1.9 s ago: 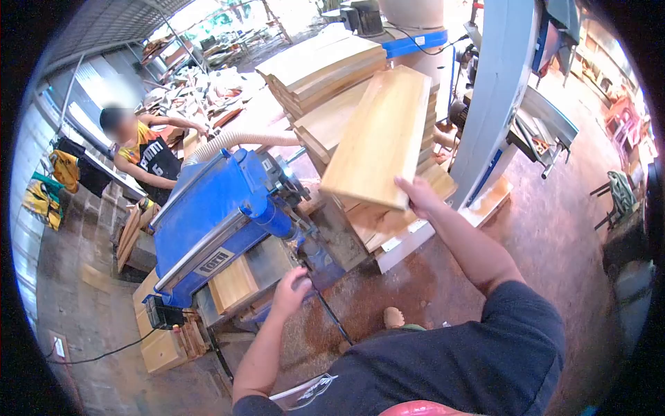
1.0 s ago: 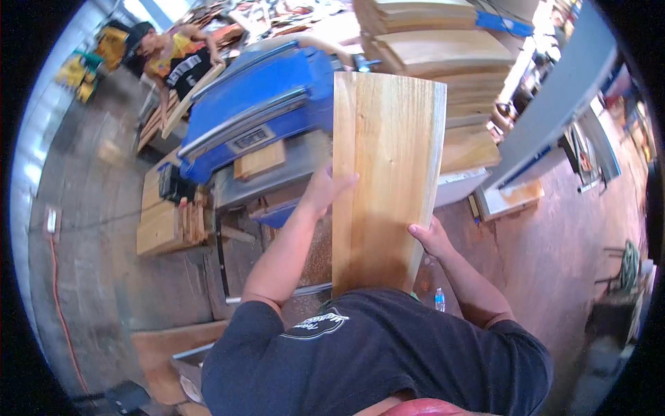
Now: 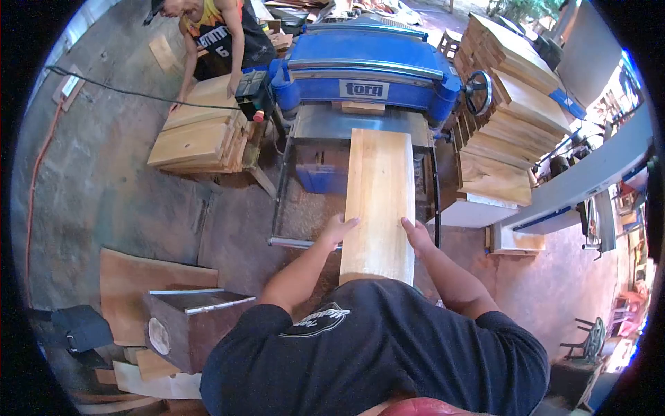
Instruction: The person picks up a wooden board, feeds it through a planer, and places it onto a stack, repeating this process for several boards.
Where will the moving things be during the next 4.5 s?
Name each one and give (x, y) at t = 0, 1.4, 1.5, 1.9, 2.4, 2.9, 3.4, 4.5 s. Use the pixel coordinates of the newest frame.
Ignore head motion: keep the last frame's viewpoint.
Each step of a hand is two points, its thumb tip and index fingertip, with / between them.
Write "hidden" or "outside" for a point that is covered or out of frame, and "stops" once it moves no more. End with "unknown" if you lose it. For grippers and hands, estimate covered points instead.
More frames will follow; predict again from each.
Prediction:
light wooden board with a pale edge: (378, 203) (366, 156) (367, 154) (368, 149) (368, 141) (374, 133) (365, 117) (365, 117)
wooden board with a notched end: (533, 102) (533, 102) (533, 102) (533, 102) (533, 102) (534, 102) (538, 138) (459, 181)
left hand: (358, 219)/(357, 219) (339, 189)/(335, 195) (340, 183)/(335, 190) (344, 173)/(341, 179) (350, 166)/(337, 150) (396, 183)/(368, 158) (452, 151)/(444, 156) (464, 127)/(457, 124)
right hand: (403, 218)/(399, 221) (390, 192)/(388, 202) (391, 186)/(390, 197) (388, 177)/(395, 190) (495, 147)/(489, 153) (512, 97)/(507, 103) (541, 177)/(535, 177) (475, 201)/(470, 202)

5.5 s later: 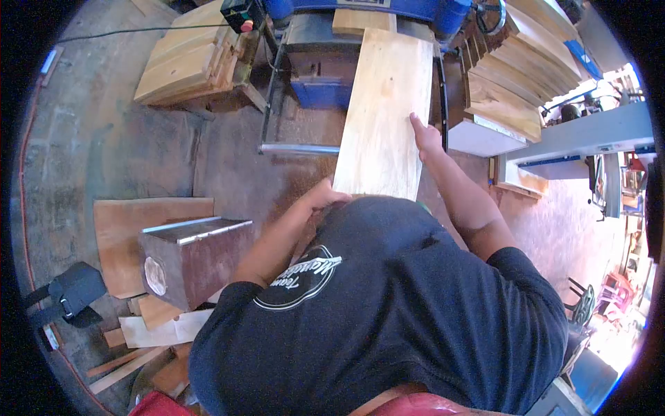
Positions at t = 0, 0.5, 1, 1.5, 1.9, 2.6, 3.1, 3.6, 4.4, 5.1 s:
wooden board with a notched end: (387, 116) (389, 101) (326, 93) (351, 80) (353, 66) (355, 57) (356, 52) (355, 51) (370, 34) (358, 19)
plain pale wooden board: (542, 31) (542, 31) (542, 31) (542, 31) (542, 31) (542, 31) (542, 31) (542, 31) (553, 42) (560, 99)
left hand: (352, 196)/(351, 179) (356, 170)/(353, 170) (301, 106)/(306, 110) (326, 92)/(317, 95) (328, 103)/(322, 105) (332, 86)/(326, 93) (335, 78)/(322, 78) (337, 64)/(319, 71) (397, 80)/(388, 60) (535, 85)/(524, 88)
right hand: (412, 114)/(410, 125) (413, 94)/(418, 105) (349, 132)/(356, 123) (375, 115)/(373, 115) (375, 96)/(372, 100) (381, 86)/(376, 92) (383, 84)/(379, 97) (437, 67)/(428, 76) (526, 37)/(519, 40) (540, 148)/(531, 141)

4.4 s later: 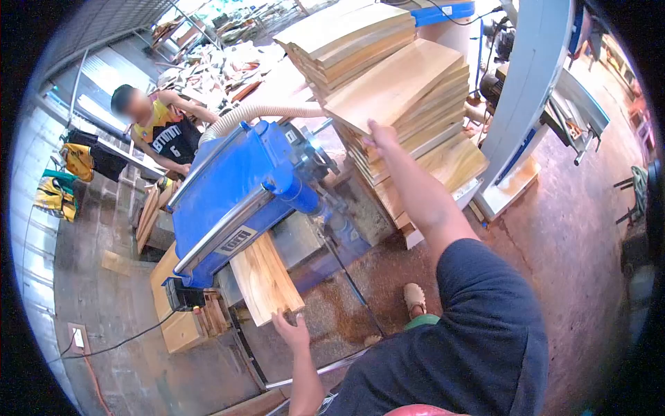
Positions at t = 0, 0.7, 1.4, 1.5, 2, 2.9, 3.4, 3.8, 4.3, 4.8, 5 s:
wooden board with a notched end: (263, 276) (246, 270) (246, 270) (246, 270) (246, 270) (246, 270) (246, 270) hidden hidden hidden hidden
plain pale wooden board: (393, 85) (439, 196) (318, 319) (290, 344) (277, 371) (279, 355) (274, 341) (266, 330) (264, 320) (260, 314) (258, 311)
left hand: (299, 317)/(280, 310) (411, 194)/(408, 199) (269, 277)/(272, 265) (223, 281)/(232, 271) (306, 403)/(307, 389) (310, 387)/(314, 381) (301, 377)/(299, 379) (282, 355)/(286, 352) (281, 342)/(283, 339) (277, 331)/(278, 330) (275, 330)/(274, 325)
right hand: (371, 118)/(371, 125) (455, 277)/(448, 264) (374, 336)/(375, 311) (344, 351)/(347, 331) (303, 348)/(308, 342) (308, 339)/(313, 338) (322, 341)/(326, 342) (315, 329)/(320, 332) (307, 318)/(315, 323) (298, 310)/(309, 314) (296, 307)/(305, 313)

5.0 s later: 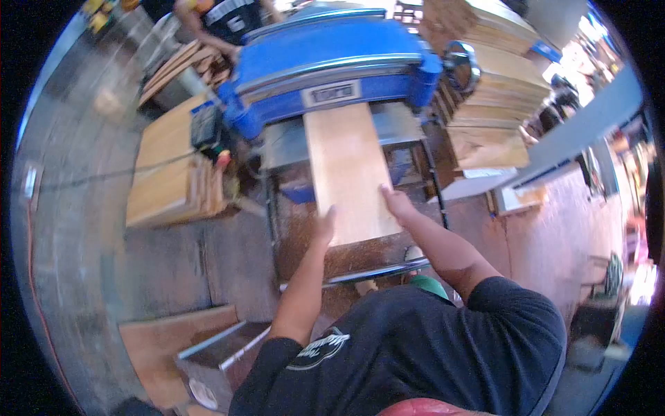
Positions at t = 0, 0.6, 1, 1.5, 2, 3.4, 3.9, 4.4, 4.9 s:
plain pale wooden board: (349, 170) (356, 162) (348, 153) (360, 140) (361, 134) (337, 128) stops
dark-grained wooden board with a cracked knot: (487, 148) (487, 148) (487, 148) (490, 151) (498, 163) (450, 179) (366, 220) (376, 224) (368, 214)
left hand: (338, 207)/(325, 206) (330, 189)/(323, 191) (331, 181)/(309, 180) (385, 169)/(366, 153) (383, 155)/(373, 144) (454, 122)/(442, 116) (326, 187)/(328, 185) (358, 252)/(359, 250) (358, 303)/(354, 284)
right hand: (381, 186)/(377, 200) (375, 170)/(381, 184) (458, 169)/(457, 173) (452, 159)/(466, 168) (482, 187)/(480, 188) (470, 261)/(471, 243) (405, 283)/(406, 273) (405, 254)/(404, 256) (396, 236)/(392, 239)

